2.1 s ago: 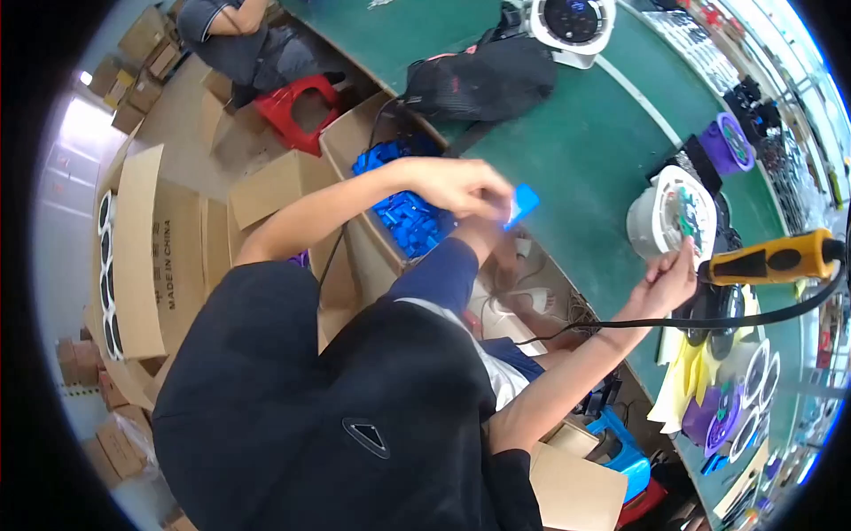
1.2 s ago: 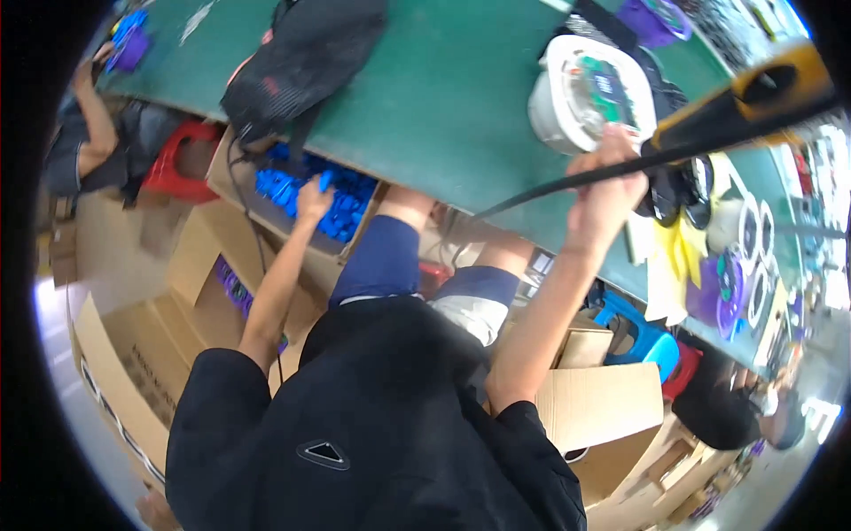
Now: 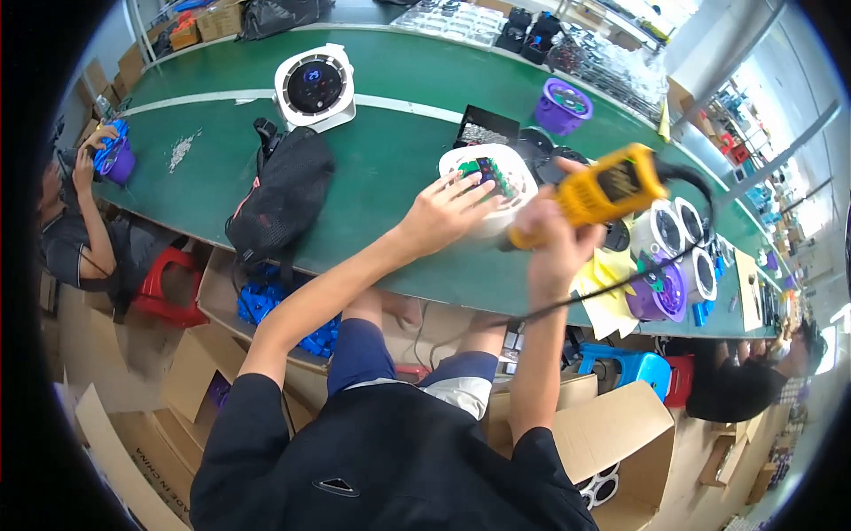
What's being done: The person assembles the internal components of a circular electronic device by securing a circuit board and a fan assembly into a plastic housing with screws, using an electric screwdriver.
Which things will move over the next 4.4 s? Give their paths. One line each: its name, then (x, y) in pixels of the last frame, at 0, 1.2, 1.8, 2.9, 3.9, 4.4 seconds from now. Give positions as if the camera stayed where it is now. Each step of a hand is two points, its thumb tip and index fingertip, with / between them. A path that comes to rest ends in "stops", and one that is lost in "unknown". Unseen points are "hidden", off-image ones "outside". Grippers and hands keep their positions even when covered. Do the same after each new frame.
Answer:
white fan housing with circuit board: (488, 183) (431, 194) (433, 195) (431, 183) stops
white plastic ring shroud: (489, 220) (440, 169) (440, 170) (431, 167) stops
yellow electric screwdriver: (592, 196) (561, 136) (559, 131) (543, 84) (532, 95) (550, 84)
left hand: (477, 217)/(488, 199) (442, 157)/(453, 146) (443, 156)/(452, 145) (443, 194)/(442, 138) (440, 191)/(443, 138) (427, 192)/(445, 142)
right hand: (546, 197)/(560, 160) (486, 115)/(486, 119) (485, 111)/(485, 118) (495, 69)/(493, 73) (480, 75)/(482, 81) (500, 69)/(504, 77)

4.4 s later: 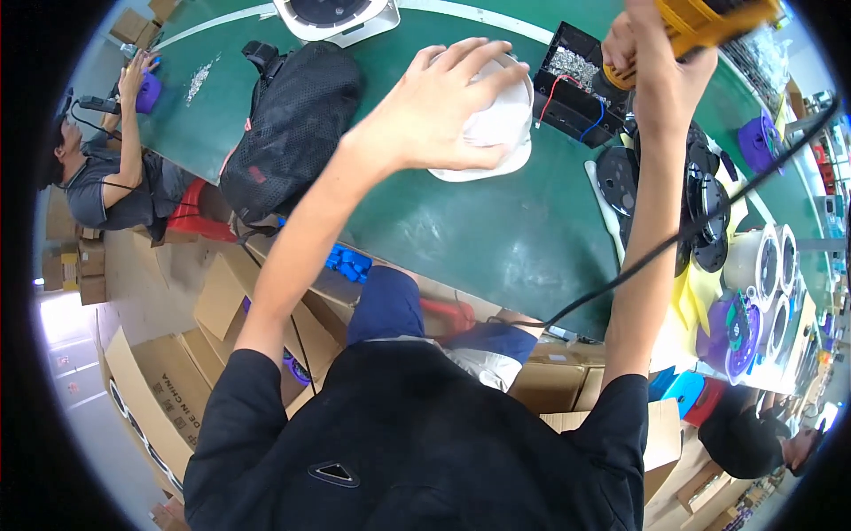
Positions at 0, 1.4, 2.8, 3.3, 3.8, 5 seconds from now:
white fan housing with circuit board: (488, 127) (484, 104) (484, 103) (484, 103) (485, 103) (474, 92)
white plastic ring shroud: (492, 105) (488, 74) (488, 74) (490, 73) (490, 73) (477, 66)
yellow electric screwdriver: (685, 27) (654, 26) (655, 15) (653, 13) (654, 11) outside
left hand: (488, 140)/(523, 72) (487, 103)/(506, 46) (487, 105)/(507, 48) (488, 105)/(506, 48) (490, 105)/(505, 49) (476, 81)/(481, 21)

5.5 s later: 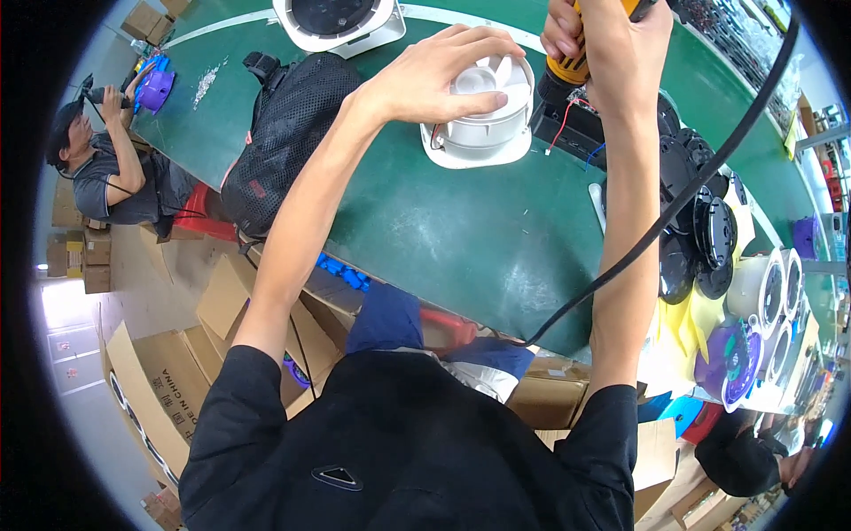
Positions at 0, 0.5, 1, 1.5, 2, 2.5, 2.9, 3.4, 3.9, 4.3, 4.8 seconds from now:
white fan housing with circuit board: (479, 117) (477, 116) (478, 114) (466, 107) (456, 101) (455, 90) (460, 93) (458, 99) stops
white plastic ring shroud: (485, 96) (485, 95) (486, 94) (455, 79) (445, 73) (444, 65) (448, 68) (447, 72) (446, 74) (443, 65) (426, 63)
yellow electric screwdriver: (592, 33) (593, 31) (641, 23) (691, 37) (693, 54) (722, 43) (729, 46) (714, 41) (700, 42) (704, 35) (709, 36)
left hand: (500, 101)/(515, 59) (499, 100)/(516, 60) (502, 109)/(518, 55) (460, 128)/(519, 96) (438, 131)/(454, 124) (436, 117)/(448, 106) (437, 110)/(461, 100) (435, 109)/(469, 81) (438, 138)/(470, 117) (441, 124)/(464, 113) (440, 107)/(419, 86)

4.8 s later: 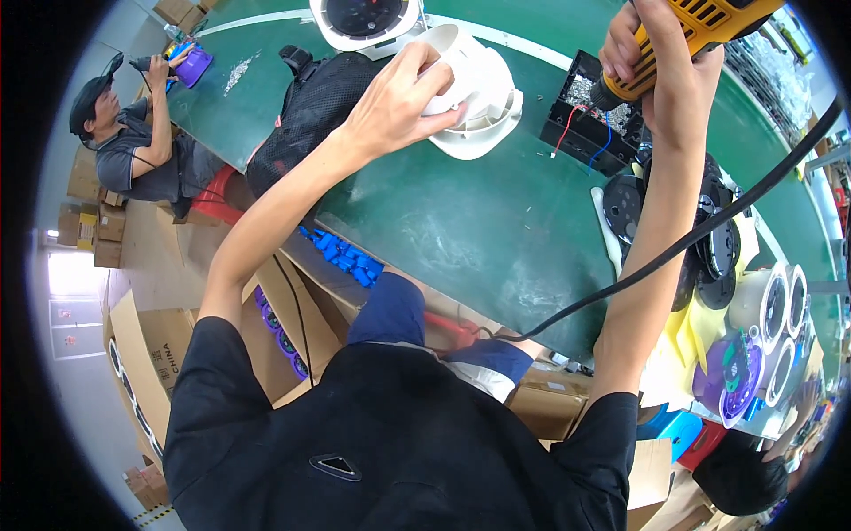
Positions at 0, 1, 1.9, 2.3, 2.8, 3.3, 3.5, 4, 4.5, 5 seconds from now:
white fan housing with circuit board: (475, 110) (475, 110) (475, 110) (475, 110) (475, 110) (532, 42) (565, 27) (587, 22) stops
white plastic ring shroud: (445, 69) (393, 34) (388, 45) (425, 26) (463, 83) (533, 29) (571, 16) (593, 11) stops
yellow electric screwdriver: (689, 35) (690, 23) (686, 21) (687, 20) (690, 21) (713, 26) (723, 36) (735, 41) (718, 33) (735, 51)
left hand: (455, 108)/(437, 87) (356, 12)/(351, 18) (345, 68)/(340, 65) (400, 60)/(383, 34) (437, 161)/(383, 88) (536, 83)/(485, 21) (543, 64)/(507, 15) (469, 84)/(458, 57) (533, 195)/(564, 167) (534, 95)/(543, 86)
right hand: outside outside outside outside outside (653, 7)/(645, 1) (667, 13)/(658, 8) (686, 16)/(674, 8) (666, 17)/(645, 7) (698, 32)/(675, 20)

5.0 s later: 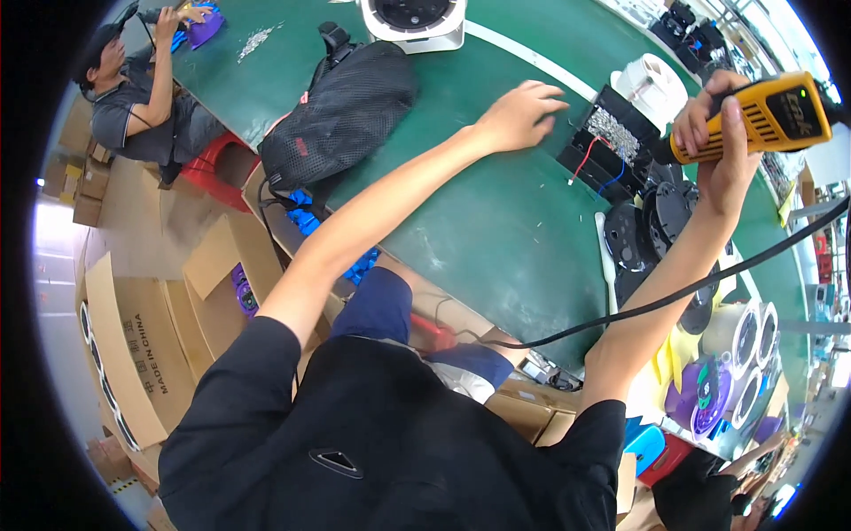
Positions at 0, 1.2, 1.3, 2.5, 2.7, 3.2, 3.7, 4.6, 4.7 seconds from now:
yellow electric screwdriver: (751, 119) (609, 182) stops
long white plastic tool: (608, 265) (590, 284) (593, 288) (604, 304) stops
left hand: (553, 116)/(562, 108) (549, 241)/(568, 242) (558, 231)/(567, 240) (604, 345)/(551, 357) (582, 383)/(534, 391) (598, 341)/(577, 387) (584, 311)/(579, 355) (461, 252)/(467, 250) (461, 244)/(468, 239)
right hand: (725, 99)/(706, 83) (640, 272)/(644, 239) (622, 351)/(606, 336) (560, 315)/(534, 281) (572, 337)/(549, 300) (551, 318)/(538, 297) (538, 340)/(527, 358) (583, 376)/(582, 371) (558, 402)/(558, 397)

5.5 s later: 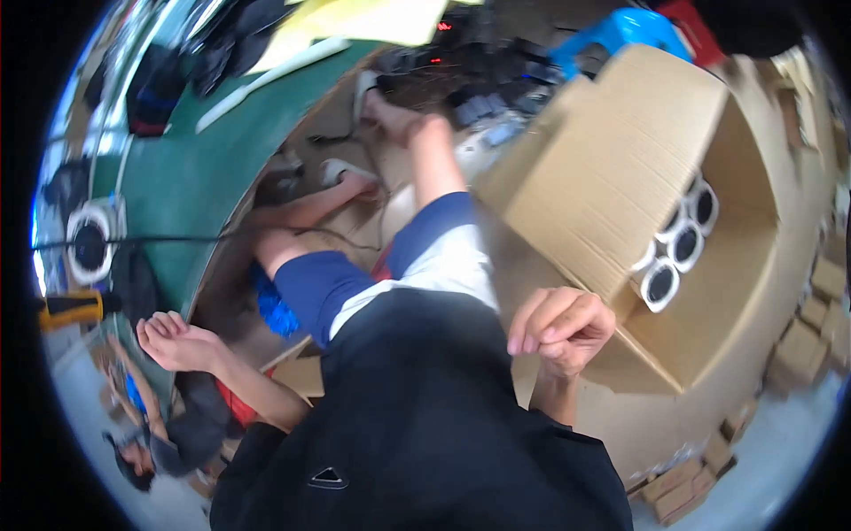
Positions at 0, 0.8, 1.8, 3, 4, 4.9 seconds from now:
left hand: (146, 324)/(144, 315) (387, 358)/(380, 341) (370, 344)/(361, 337) (376, 341)/(368, 330) (386, 299)/(374, 288) (394, 354)/(383, 342)
right hand: (535, 352)/(542, 333) (426, 373)/(425, 355) (412, 296)/(430, 305) (393, 326)/(403, 326) (422, 256)/(403, 291) (450, 355)/(440, 364)

